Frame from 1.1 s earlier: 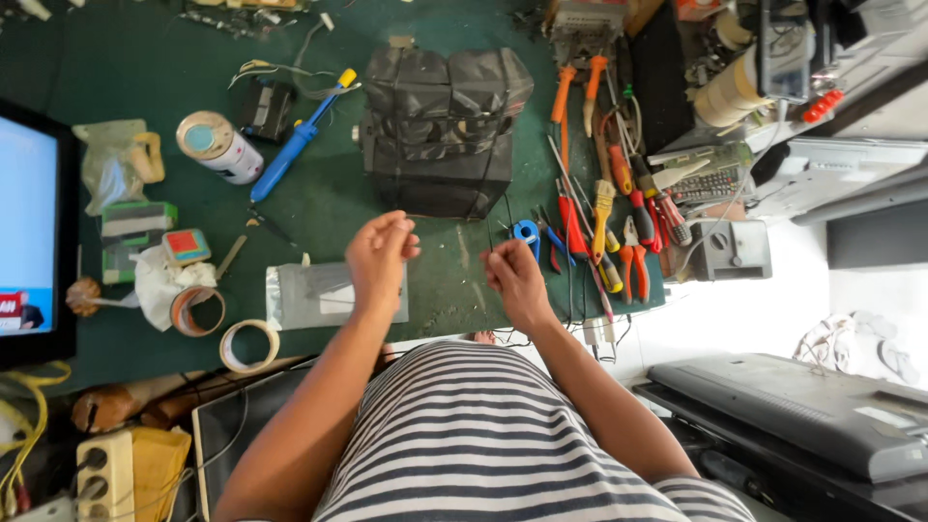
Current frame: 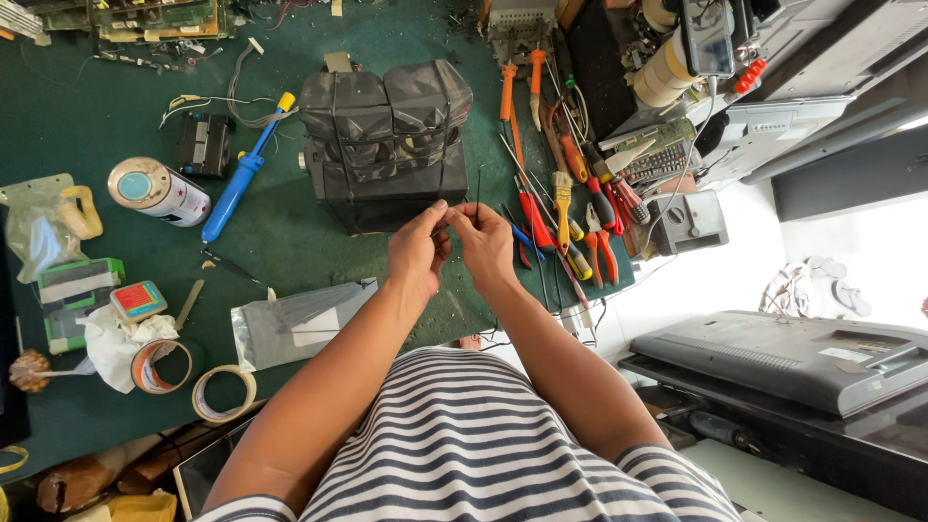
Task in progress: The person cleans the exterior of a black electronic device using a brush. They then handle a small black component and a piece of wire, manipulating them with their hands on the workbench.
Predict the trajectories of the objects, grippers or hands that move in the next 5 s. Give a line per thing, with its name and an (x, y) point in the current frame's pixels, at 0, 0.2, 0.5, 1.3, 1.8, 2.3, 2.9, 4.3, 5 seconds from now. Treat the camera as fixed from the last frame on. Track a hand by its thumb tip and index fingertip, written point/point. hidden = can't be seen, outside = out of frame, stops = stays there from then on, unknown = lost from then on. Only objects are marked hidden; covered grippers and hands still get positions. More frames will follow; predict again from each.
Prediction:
thin black cable tie: (477, 207) (479, 206) (471, 266) (454, 263) (443, 250) (442, 246) (439, 240) (441, 226) (439, 227)
right hand: (444, 211)/(446, 213) (458, 210)/(451, 210) (474, 237)/(459, 235) (460, 224)/(456, 226) (448, 217)/(443, 219) (447, 217)/(443, 220) (446, 212)/(444, 225) (454, 216)/(459, 213) (448, 217)/(457, 206)

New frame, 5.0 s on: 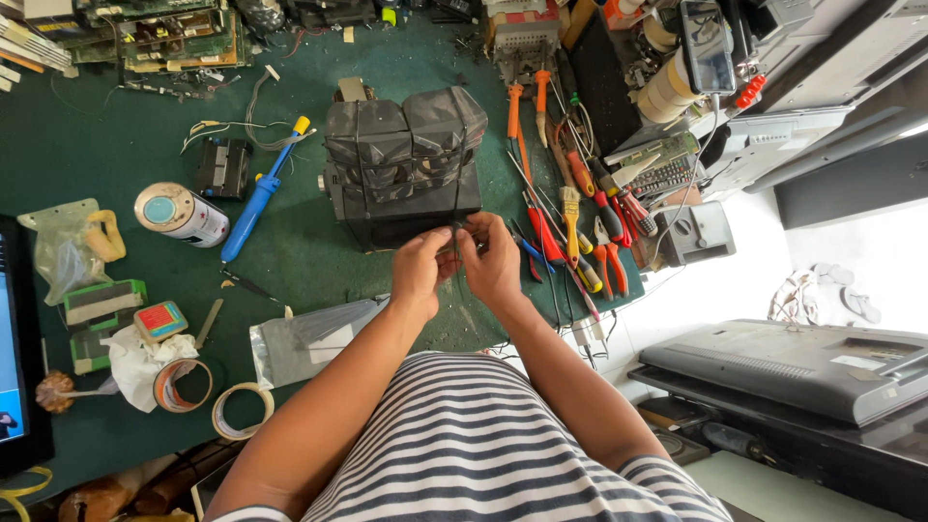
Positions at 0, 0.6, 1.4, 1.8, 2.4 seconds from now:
thin black cable tie: (454, 244) (412, 239) hidden hidden hidden
left hand: (450, 227)/(449, 230) (379, 236)/(364, 236) (395, 224)/(380, 220) (380, 226)/(370, 226) (383, 237)/(375, 229)
right hand: (463, 233)/(471, 222) (454, 224)/(459, 229) (431, 255)/(424, 232) (416, 245)/(406, 236) (407, 243)/(396, 238)

